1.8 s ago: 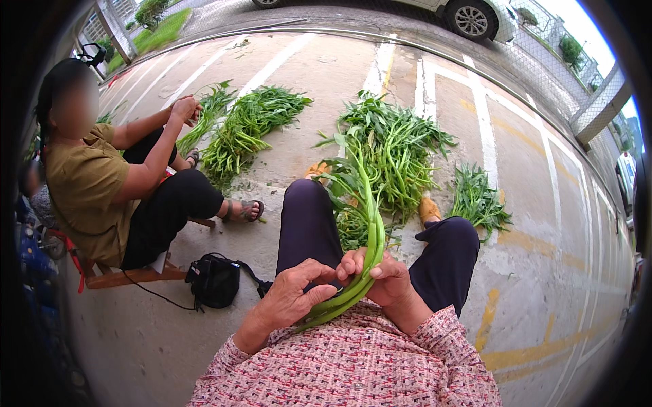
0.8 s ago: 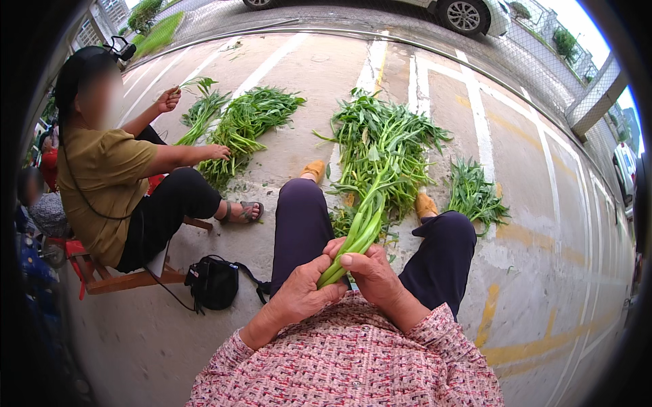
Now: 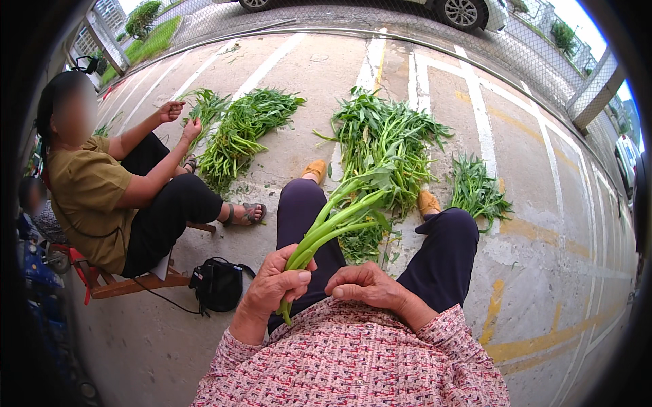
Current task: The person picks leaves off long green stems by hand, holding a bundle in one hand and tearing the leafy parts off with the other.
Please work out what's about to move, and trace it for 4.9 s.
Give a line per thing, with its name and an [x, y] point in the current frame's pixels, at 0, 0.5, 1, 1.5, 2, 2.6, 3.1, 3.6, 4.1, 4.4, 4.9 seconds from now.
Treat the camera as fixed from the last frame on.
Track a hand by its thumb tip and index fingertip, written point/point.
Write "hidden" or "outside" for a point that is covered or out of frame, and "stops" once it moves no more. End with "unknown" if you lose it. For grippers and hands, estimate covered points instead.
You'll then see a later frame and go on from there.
bundle of long green stems: [340, 233] [327, 236] [338, 243] [337, 249] [327, 258] [330, 260] [333, 263] [333, 257] [330, 252] [330, 259] [330, 258]
right hand: [335, 292]/[330, 292] [344, 291]/[333, 293] [338, 289]/[332, 291] [339, 293]/[337, 298] [344, 285]/[341, 290] [378, 239]/[380, 226] [373, 238]/[373, 230] [403, 243]/[399, 241] [405, 254]/[397, 248] [405, 252]/[402, 251] [410, 240]/[408, 239]

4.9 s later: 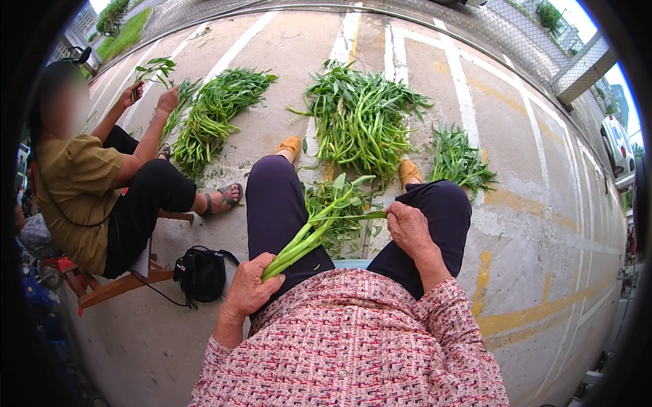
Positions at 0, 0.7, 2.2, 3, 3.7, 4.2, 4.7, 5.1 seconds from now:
bundle of long green stems: [306, 237] [288, 226] [290, 227] [293, 227] [295, 228] stops
narrow green leaf: [376, 215] [393, 205] [379, 207] [383, 210] [376, 207] [376, 208] stops
right hand: [391, 213]/[389, 212] [395, 207]/[389, 200] [383, 209]/[376, 201] [386, 207]/[382, 197] [383, 209]/[380, 197] [383, 209]/[379, 200] stops

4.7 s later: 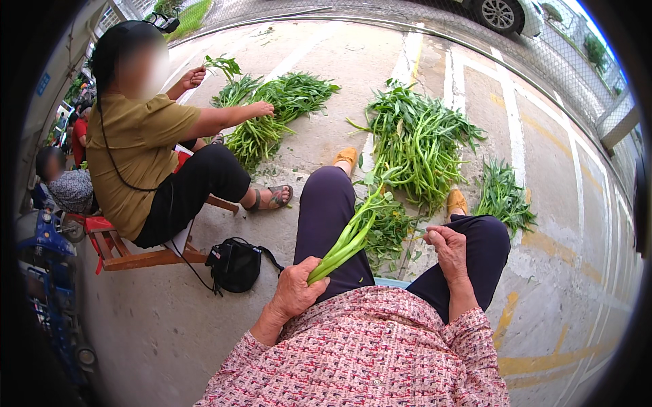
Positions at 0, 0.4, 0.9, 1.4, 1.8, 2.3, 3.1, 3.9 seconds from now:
bundle of long green stems: [347, 239] [351, 241] [353, 243] [358, 244] [362, 246] [361, 247] [366, 249] [358, 245]
right hand: [431, 233]/[427, 230] [432, 232]/[427, 230] [428, 232]/[424, 229] [418, 233]/[420, 211] [410, 233]/[409, 229] [411, 237]/[407, 235] [426, 229]/[422, 226] [442, 222]/[439, 218]

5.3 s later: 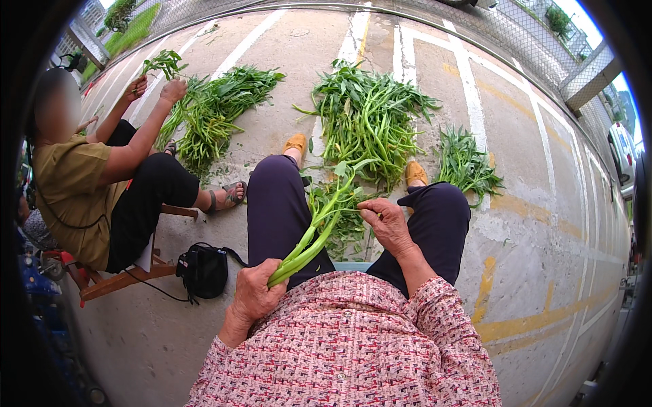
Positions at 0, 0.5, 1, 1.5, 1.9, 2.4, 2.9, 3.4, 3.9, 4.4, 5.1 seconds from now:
right hand: [363, 212]/[361, 205] [368, 211]/[367, 212] [383, 204]/[382, 205] [392, 198]/[389, 204] [384, 204]/[380, 200] [363, 213]/[360, 198] [363, 213]/[364, 212] [370, 210]/[369, 209] [371, 208]/[372, 208] [389, 195]/[386, 203] [376, 207]/[374, 195]

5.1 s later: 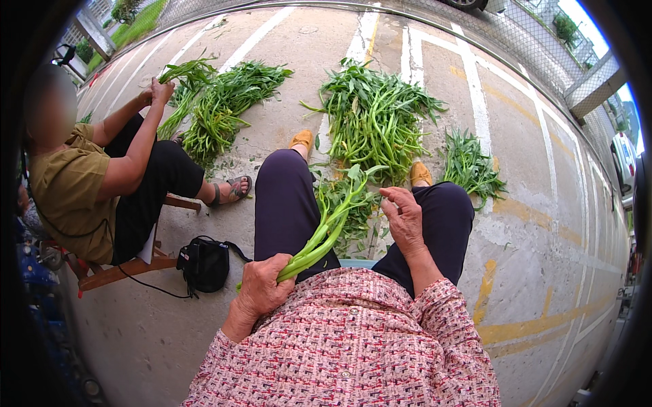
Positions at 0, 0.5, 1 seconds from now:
right hand: [383, 204]/[382, 192] [376, 206]/[373, 205] [355, 219]/[352, 217]

